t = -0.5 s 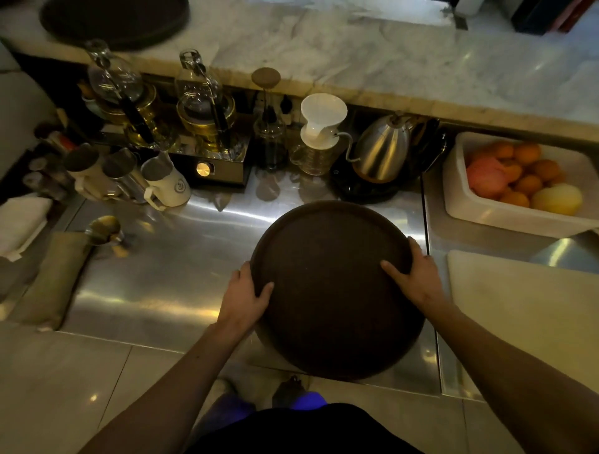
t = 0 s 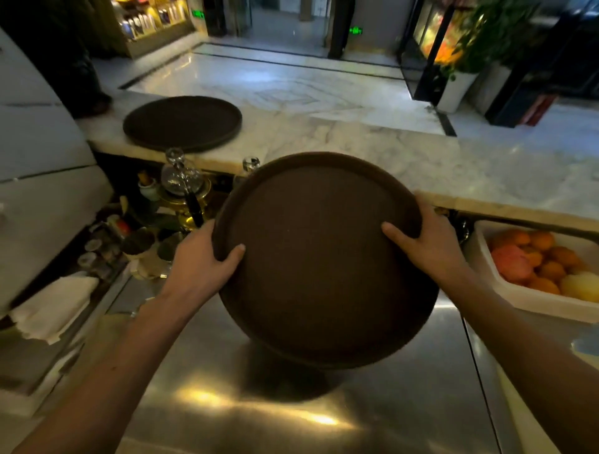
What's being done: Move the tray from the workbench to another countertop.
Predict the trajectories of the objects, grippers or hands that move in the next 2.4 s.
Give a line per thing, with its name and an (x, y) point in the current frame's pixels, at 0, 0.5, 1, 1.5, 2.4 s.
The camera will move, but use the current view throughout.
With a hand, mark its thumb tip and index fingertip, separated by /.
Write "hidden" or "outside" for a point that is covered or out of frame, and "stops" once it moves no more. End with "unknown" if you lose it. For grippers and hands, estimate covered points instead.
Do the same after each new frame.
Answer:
round brown serving tray: (326, 259) (208, 98) (188, 73) (189, 119) (187, 126)
left hand: (240, 237)/(226, 217) (106, 63)/(100, 61) (107, 46)/(105, 46) (130, 101)/(126, 101) (138, 111)/(131, 109)
right hand: (378, 216)/(402, 186) (256, 50)/(289, 32) (246, 51)/(248, 43) (239, 100)/(244, 101) (238, 115)/(241, 114)

